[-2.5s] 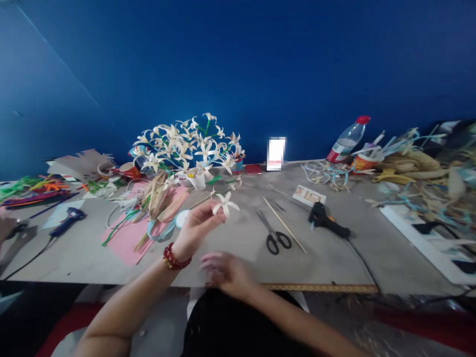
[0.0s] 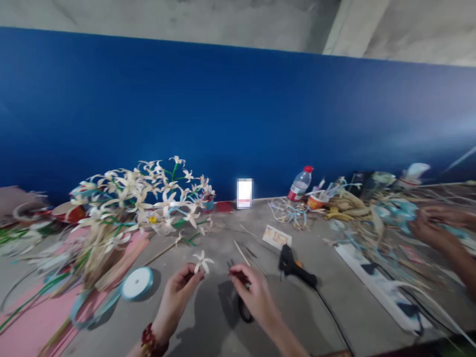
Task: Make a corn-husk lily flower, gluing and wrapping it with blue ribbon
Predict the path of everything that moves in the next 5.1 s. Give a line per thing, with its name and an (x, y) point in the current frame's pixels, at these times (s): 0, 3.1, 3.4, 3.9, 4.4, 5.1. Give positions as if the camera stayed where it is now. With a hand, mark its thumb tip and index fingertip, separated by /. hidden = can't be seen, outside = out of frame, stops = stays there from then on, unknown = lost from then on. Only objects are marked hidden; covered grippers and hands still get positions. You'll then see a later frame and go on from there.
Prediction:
white corn-husk lily flower: (202, 262) (191, 264) (192, 264) (195, 267) (199, 268) (207, 274)
left hand: (206, 273)/(202, 276) (191, 274)/(191, 279) (193, 274)/(193, 277) (195, 275)/(195, 278) (200, 276)/(198, 281) (207, 284)/(208, 286)
right hand: (233, 274)/(229, 273) (262, 315)/(245, 333) (250, 249)/(250, 254) (224, 274)/(218, 263) (221, 278)/(219, 268) (205, 282)/(206, 282)

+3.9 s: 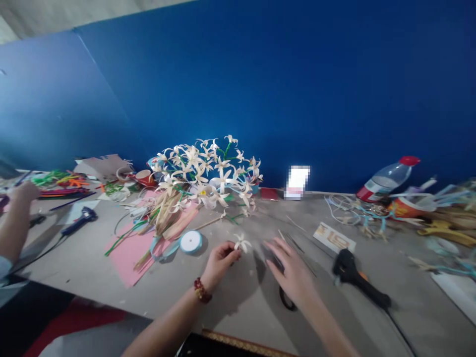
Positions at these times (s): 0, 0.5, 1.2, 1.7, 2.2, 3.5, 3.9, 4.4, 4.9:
white corn-husk lily flower: (242, 243) (246, 245) (254, 253) (268, 250) (284, 248) (266, 280) (289, 269) (359, 263) (256, 252)
left hand: (243, 250)/(240, 253) (248, 253)/(244, 256) (254, 262)/(254, 264) (182, 245)/(184, 249) (179, 243)/(173, 226) (253, 300)/(260, 278) (257, 302)/(265, 280) (256, 298)/(264, 277) (266, 314)/(264, 304)
right hand: (271, 259)/(265, 247) (269, 261)/(266, 251) (253, 259)/(252, 259) (265, 258)/(265, 255) (278, 255)/(280, 255) (269, 287)/(267, 286) (287, 278)/(283, 274) (343, 267)/(343, 267) (260, 260)/(254, 253)

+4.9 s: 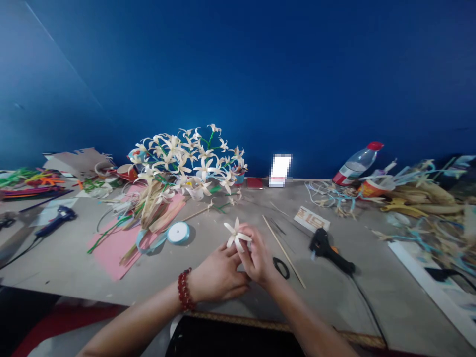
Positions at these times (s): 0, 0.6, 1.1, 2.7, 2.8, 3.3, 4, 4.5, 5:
white corn-husk lily flower: (237, 235) (251, 208) (274, 209) (252, 220) (250, 235) (244, 245) (267, 254) (271, 280) (277, 282)
light blue ribbon strand: (151, 243) (151, 243) (151, 243) (151, 243) (151, 243) (118, 240) (236, 294) (218, 333) (195, 299)
left hand: (248, 290)/(246, 281) (255, 299)/(253, 287) (245, 266)/(254, 267) (80, 272)/(84, 260) (126, 254)/(133, 245) (76, 243)/(86, 238) (226, 298)/(234, 296) (204, 289)/(216, 280) (167, 267)/(173, 264)
right hand: (241, 242)/(234, 236) (254, 219)/(253, 217) (270, 216)/(272, 222) (251, 229)/(251, 230) (250, 243)/(248, 241) (247, 254)/(245, 253) (260, 260)/(261, 265) (268, 286)/(268, 292) (277, 290)/(271, 288)

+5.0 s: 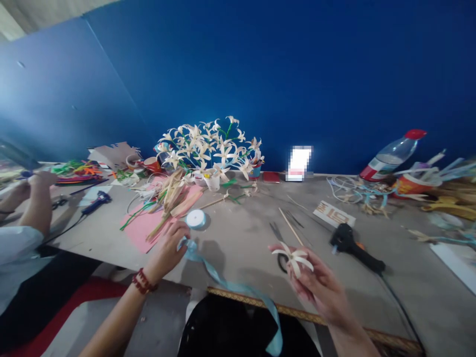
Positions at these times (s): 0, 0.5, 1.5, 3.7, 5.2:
white corn-husk lily flower: (293, 260) (261, 252) hidden (219, 220) (283, 235)
spool of light blue ribbon: (196, 218) (195, 218) (231, 232) (211, 250) (211, 250)
light blue ribbon strand: (212, 272) (212, 290) (207, 317) (107, 176) (263, 253)
left hand: (186, 245)/(191, 243) (197, 223)/(190, 211) (231, 245)/(231, 217) (85, 130)/(107, 104) (266, 256)/(264, 263)
right hand: (293, 266)/(287, 266) (263, 257)/(261, 263) unknown

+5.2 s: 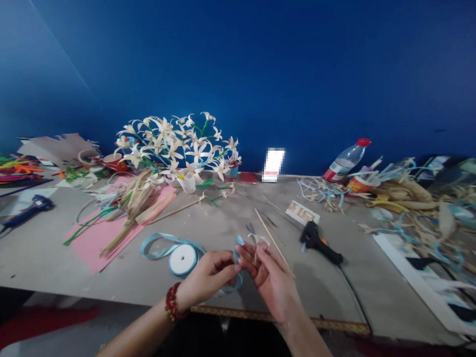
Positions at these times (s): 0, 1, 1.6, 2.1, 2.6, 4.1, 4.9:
white corn-husk lily flower: (257, 240) (244, 245) (240, 242) (232, 235) (229, 235) (246, 228) (247, 225)
light blue ribbon strand: (238, 260) (239, 264) (246, 262) (256, 264) (248, 256) (248, 245) (252, 246)
left hand: (241, 264)/(239, 271) (243, 259)/(240, 265) (246, 259)/(240, 260) (238, 251)/(235, 254) (235, 253)/(233, 257) (250, 242)/(245, 246) (252, 236)/(247, 244)
right hand: (257, 248)/(258, 249) (245, 253)/(244, 245) (248, 254)/(247, 246) (257, 258)/(261, 262) (259, 260)/(257, 262) (250, 242)/(249, 244) (248, 232)/(246, 235)

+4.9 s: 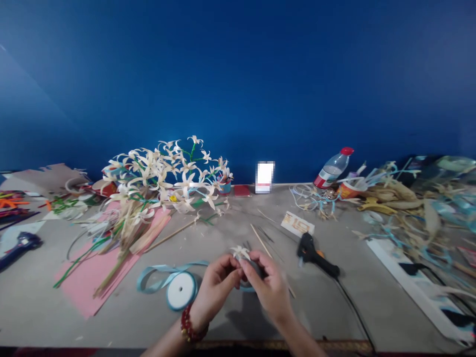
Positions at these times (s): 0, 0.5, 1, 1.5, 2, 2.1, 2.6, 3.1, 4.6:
white corn-husk lily flower: (241, 254) (241, 253) (224, 238) (228, 242) (236, 241) (233, 241) (227, 245) (234, 245) (241, 245)
light blue ribbon strand: (247, 278) (243, 285) (231, 281) (246, 278) (249, 280) (248, 281) (243, 286) (242, 277) (244, 277)
left hand: (246, 268)/(242, 275) (243, 265)/(240, 261) (222, 250)/(221, 251) (230, 252)/(229, 257) (235, 252)/(233, 255) (232, 252)/(230, 254) (229, 255)/(228, 260) (236, 255)/(236, 258) (240, 257)/(238, 258)
right hand: (242, 261)/(241, 264) (242, 260)/(241, 263) (246, 260)/(243, 253) (316, 258)/(317, 251) (274, 263)/(269, 259) (257, 262)/(253, 260) (252, 258)/(251, 262) (251, 262)/(250, 264) (248, 263)/(247, 266)

